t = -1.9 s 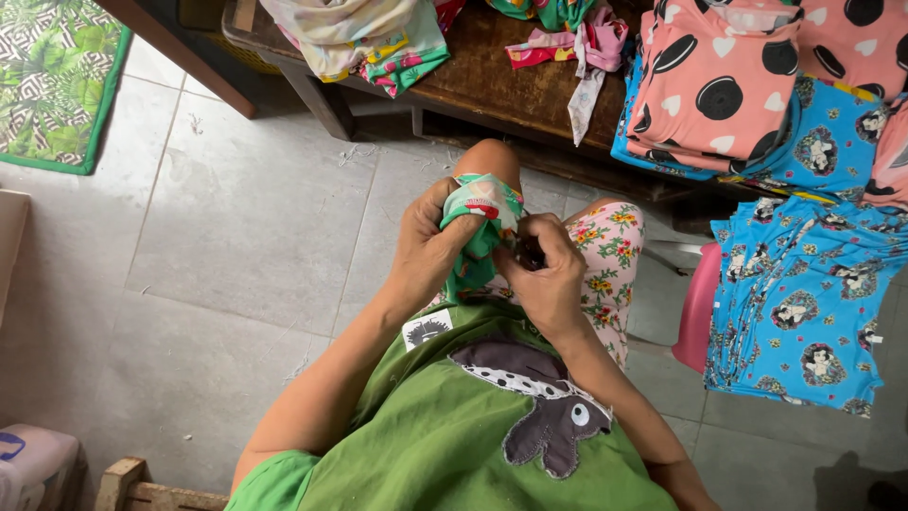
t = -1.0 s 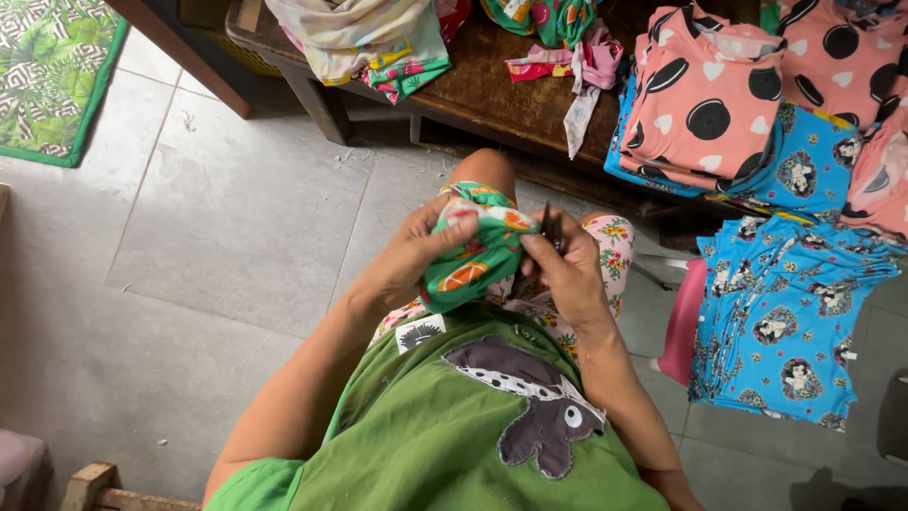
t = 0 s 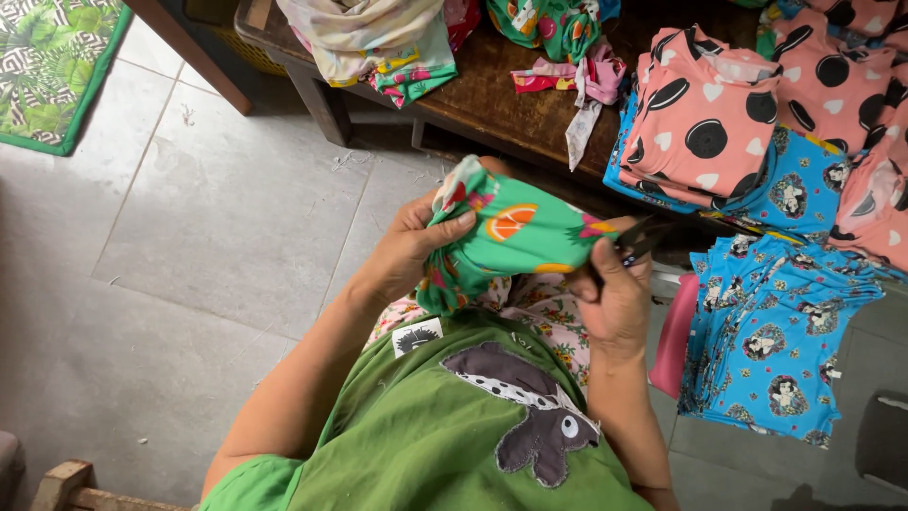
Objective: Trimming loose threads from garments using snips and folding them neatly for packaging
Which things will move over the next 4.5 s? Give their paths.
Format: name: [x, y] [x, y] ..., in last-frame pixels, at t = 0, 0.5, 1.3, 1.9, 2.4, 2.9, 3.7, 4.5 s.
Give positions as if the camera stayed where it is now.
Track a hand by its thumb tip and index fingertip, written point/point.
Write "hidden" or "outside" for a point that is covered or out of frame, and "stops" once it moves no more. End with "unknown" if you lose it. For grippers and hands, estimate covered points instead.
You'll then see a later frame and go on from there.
green fruit-print garment: [499, 238] [472, 235] [465, 245] [479, 247] [473, 244] [464, 246] [453, 234] [466, 230]
black thread snips: [633, 246] [554, 268] [584, 289] [576, 295] [545, 336] hidden hidden [540, 284]
left hand: [477, 216]/[481, 197] [488, 250]/[513, 214] [499, 289]/[509, 276] [458, 237]/[459, 233] [435, 216]/[431, 229] [415, 216]/[405, 213] [475, 266]/[474, 271] [489, 259]/[488, 266]
right hand: [602, 240]/[605, 240] [509, 255]/[534, 238] [557, 316]/[555, 308] [535, 281]/[539, 277] [530, 285]/[521, 291] [510, 311]/[490, 278] [483, 281]/[493, 261] [538, 270]/[527, 271]

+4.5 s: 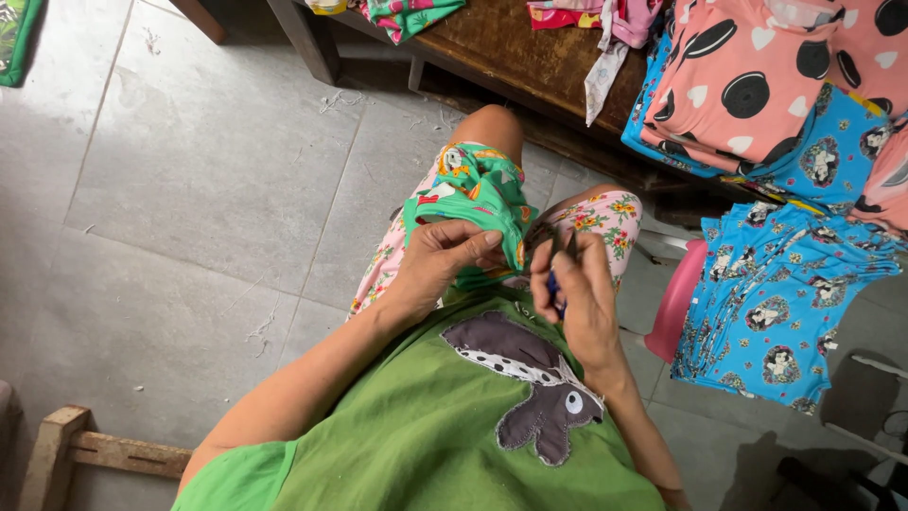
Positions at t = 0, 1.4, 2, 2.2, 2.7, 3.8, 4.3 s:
green fruit-print garment: [475, 202] [480, 205] [475, 222] [474, 221] [481, 219] [486, 217] [467, 211]
black thread snips: [559, 270] [536, 256] [585, 202] [580, 192] [594, 202] [573, 241] [539, 232]
left hand: [500, 236]/[499, 243] [512, 253]/[509, 257] [419, 179]/[451, 167] [411, 177]/[433, 162] [433, 194]/[432, 181] [488, 189]/[515, 192] [490, 217]/[491, 213]
right hand: [559, 255]/[544, 254] [539, 264]/[533, 263] [553, 204]/[564, 204] [549, 196]/[561, 195] [571, 197]/[581, 202] [544, 255]/[552, 247] [502, 237]/[512, 208]

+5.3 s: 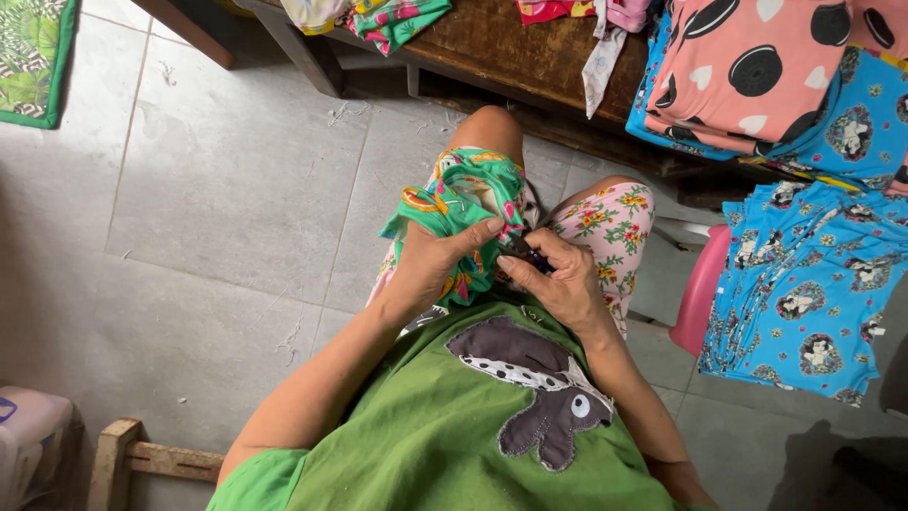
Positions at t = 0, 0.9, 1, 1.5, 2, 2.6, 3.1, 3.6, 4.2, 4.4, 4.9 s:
black thread snips: [525, 253] [532, 250] [533, 251] [549, 258] [536, 254] [568, 238] [586, 234] [576, 244] [563, 252] [570, 265] [626, 226]
left hand: [505, 216]/[498, 206] [515, 225]/[512, 225] [516, 225]/[514, 226] [520, 219]/[518, 218] [519, 230]/[516, 213] [518, 236]/[518, 219] [505, 265]/[504, 250] [503, 264]/[496, 238] [519, 256]/[509, 221] [515, 259]/[504, 227] [519, 257]/[511, 215]
right hand: [500, 260]/[513, 261] [518, 262]/[527, 269] [520, 263]/[530, 270] [524, 263]/[532, 264] [520, 258]/[529, 265] [551, 245]/[554, 255] [546, 241]/[575, 261] [536, 251]/[547, 259] [516, 261]/[532, 251] [510, 264]/[541, 244] [581, 212]/[582, 224]

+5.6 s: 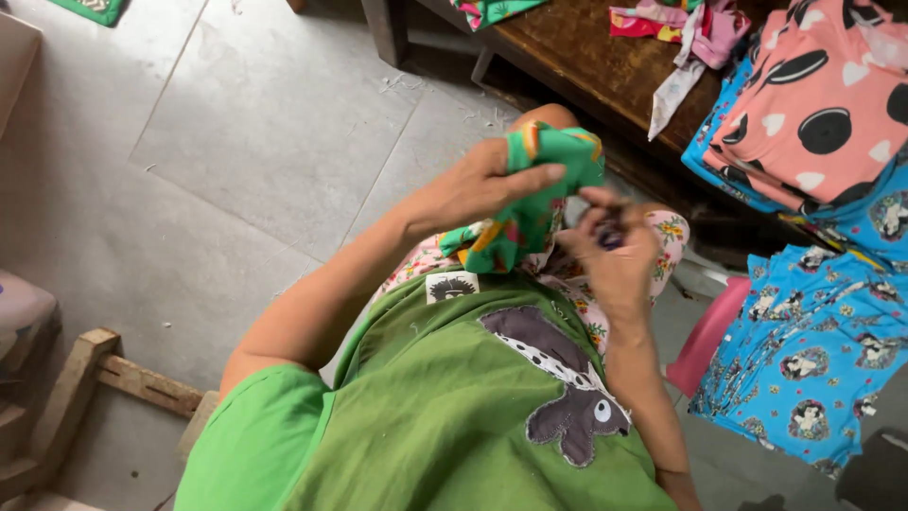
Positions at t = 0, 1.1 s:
black thread snips: [610, 231] [635, 239]
left hand: [567, 180]/[583, 175] [546, 235]/[551, 223]
right hand: [568, 218]/[584, 209] [588, 240]/[598, 226]

